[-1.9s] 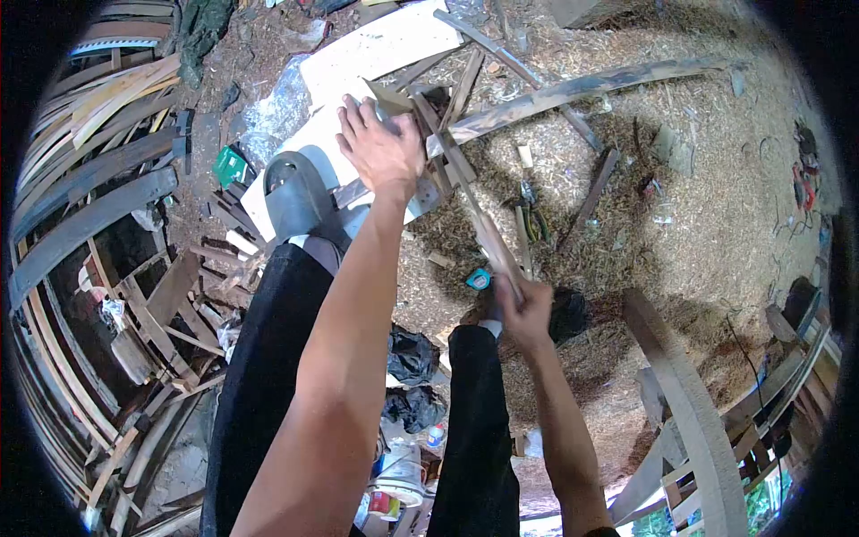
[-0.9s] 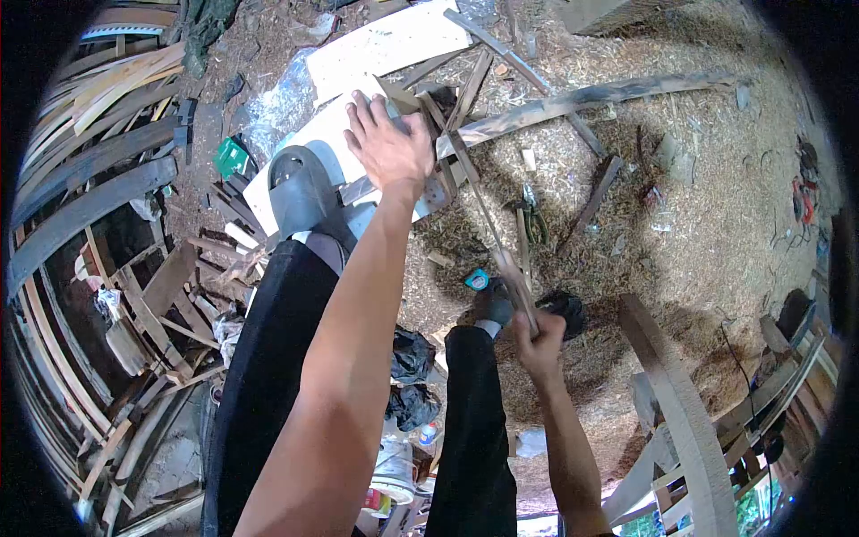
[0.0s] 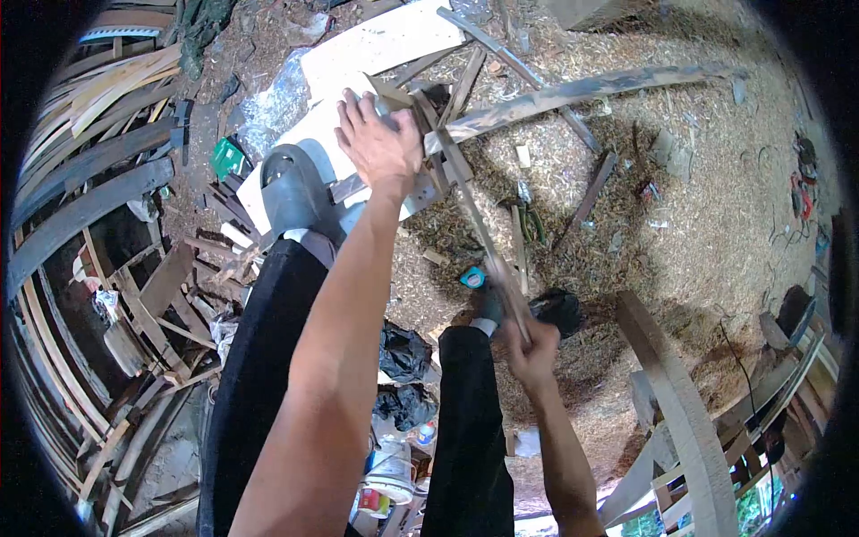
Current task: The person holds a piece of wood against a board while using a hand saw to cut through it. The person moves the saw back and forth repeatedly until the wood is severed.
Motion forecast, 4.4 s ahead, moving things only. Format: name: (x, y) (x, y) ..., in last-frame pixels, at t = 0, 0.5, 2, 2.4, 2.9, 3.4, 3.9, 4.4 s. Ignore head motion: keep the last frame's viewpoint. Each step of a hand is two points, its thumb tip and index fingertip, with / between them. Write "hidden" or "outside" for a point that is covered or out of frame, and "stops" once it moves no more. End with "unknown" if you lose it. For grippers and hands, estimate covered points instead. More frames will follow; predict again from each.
hand saw with wooden handle: (483, 239) (460, 179) (468, 207) (444, 152) (448, 155) (445, 148) (450, 167) (464, 200)
right hand: (503, 320)/(504, 327) (474, 252)/(478, 271) (485, 277)/(489, 293) (465, 225)/(473, 248) (467, 234)/(472, 248) (464, 225)/(469, 245) (467, 247)/(471, 260) (476, 271)/(479, 279)

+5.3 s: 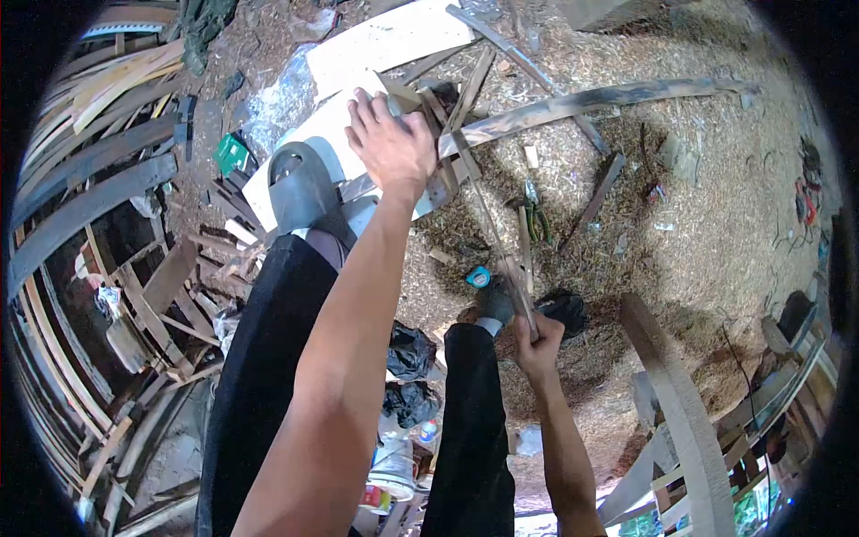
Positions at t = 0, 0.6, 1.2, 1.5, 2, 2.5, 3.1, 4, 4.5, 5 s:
hand saw with wooden handle: (498, 244) (485, 201) (471, 169) (500, 239) (497, 246) (489, 223) (489, 216) (458, 143) (465, 151) (466, 144)
right hand: (512, 305)/(510, 319) (502, 272)/(506, 297) (478, 230)/(488, 256) (511, 305)/(516, 321) (513, 324)/(517, 342) (510, 310)/(509, 304) (516, 315)/(514, 341) (469, 220)/(479, 236) (474, 228)/(482, 252) (474, 212)/(481, 238)

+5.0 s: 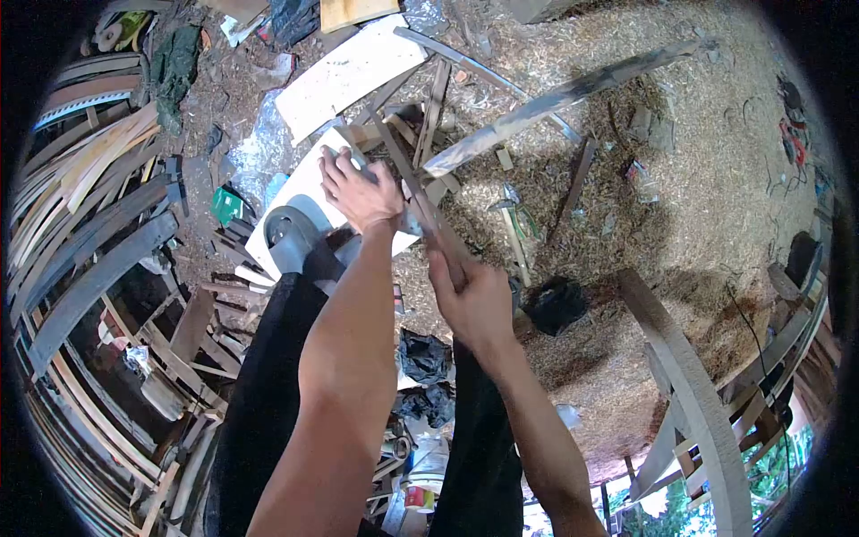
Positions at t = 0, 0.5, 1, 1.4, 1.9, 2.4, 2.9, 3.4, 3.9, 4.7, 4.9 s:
hand saw with wooden handle: (419, 196) (418, 199) (413, 189) (417, 198) (418, 199) (406, 172) (413, 188) (422, 202) (430, 217) (438, 232) (447, 242)
right hand: (433, 257)/(448, 272) (433, 263)/(448, 278) (431, 261)/(448, 280) (437, 269)/(451, 281) (440, 268)/(456, 286) (422, 233)/(434, 247) (430, 253)/(445, 268) (440, 265)/(452, 277) (446, 285)/(457, 296) (459, 310)/(469, 310) (466, 313)/(472, 318)

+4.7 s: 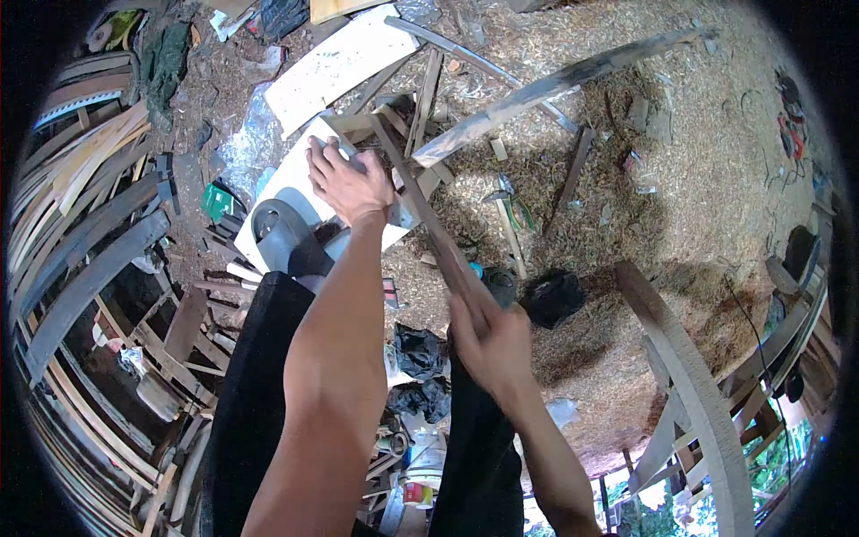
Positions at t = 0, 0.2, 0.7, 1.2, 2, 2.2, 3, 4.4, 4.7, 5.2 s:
hand saw with wooden handle: (429, 223) (438, 233) (442, 248) (448, 251) (395, 166) (445, 245) (391, 158) (452, 260) (395, 162) (391, 154)
right hand: (452, 304)/(463, 305) (460, 308)/(466, 312) (465, 330)/(471, 328) (478, 343)/(479, 338) (411, 232)/(428, 244) (468, 333)/(476, 330) (405, 226)/(427, 244) (472, 355)/(477, 350) (409, 226)/(425, 244) (403, 213)/(423, 237)

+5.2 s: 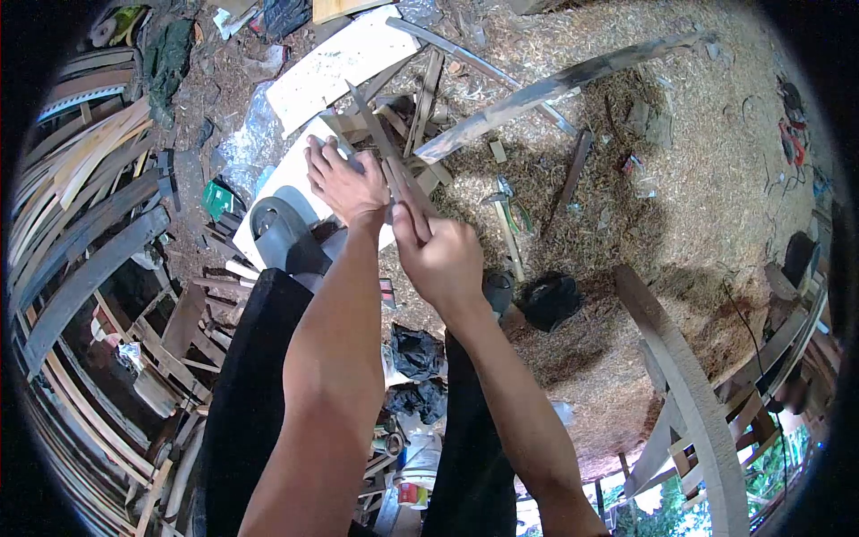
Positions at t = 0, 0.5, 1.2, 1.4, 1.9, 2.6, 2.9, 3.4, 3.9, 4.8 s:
hand saw with wooden handle: (388, 154) (425, 227) (390, 158) (417, 213) (397, 172) (422, 231) (380, 151) (398, 183) (413, 208) (438, 253)
right hand: (399, 213)/(419, 237) (443, 301)/(450, 309) (406, 219)/(423, 247) (432, 285)/(441, 301) (408, 235)/(423, 252) (450, 331)/(459, 322) (395, 206)/(411, 228) (417, 255)/(434, 267) (430, 284)/(446, 286) (461, 339)/(469, 338)

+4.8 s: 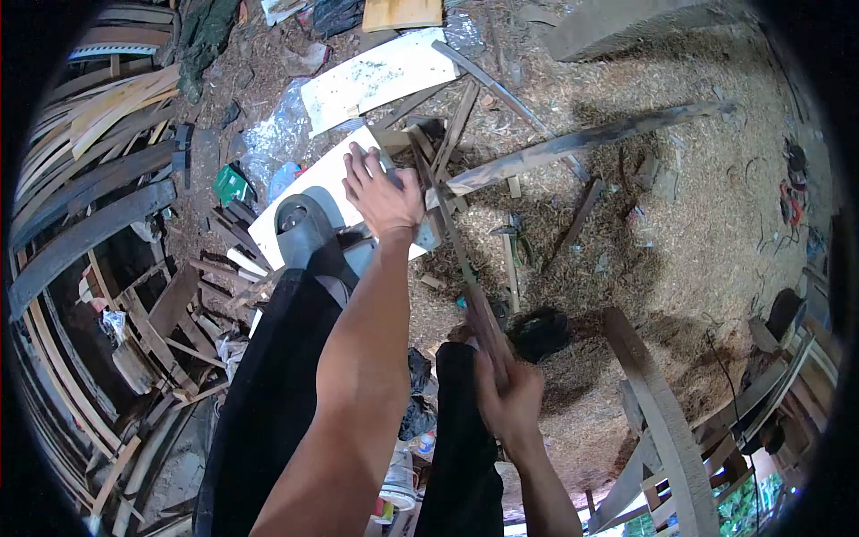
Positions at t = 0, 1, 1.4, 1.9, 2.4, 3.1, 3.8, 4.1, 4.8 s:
hand saw with wooden handle: (468, 275) (445, 213) (435, 188) (443, 205) (461, 252) (441, 200) (450, 226) (443, 211) (445, 214)
right hand: (482, 355)/(484, 356) (447, 278)/(458, 282) (442, 242)/(454, 260) (452, 268)/(462, 282) (473, 329)/(479, 323) (448, 257)/(462, 264) (459, 288)/(465, 298) (451, 270)/(455, 288) (450, 261)/(457, 281)

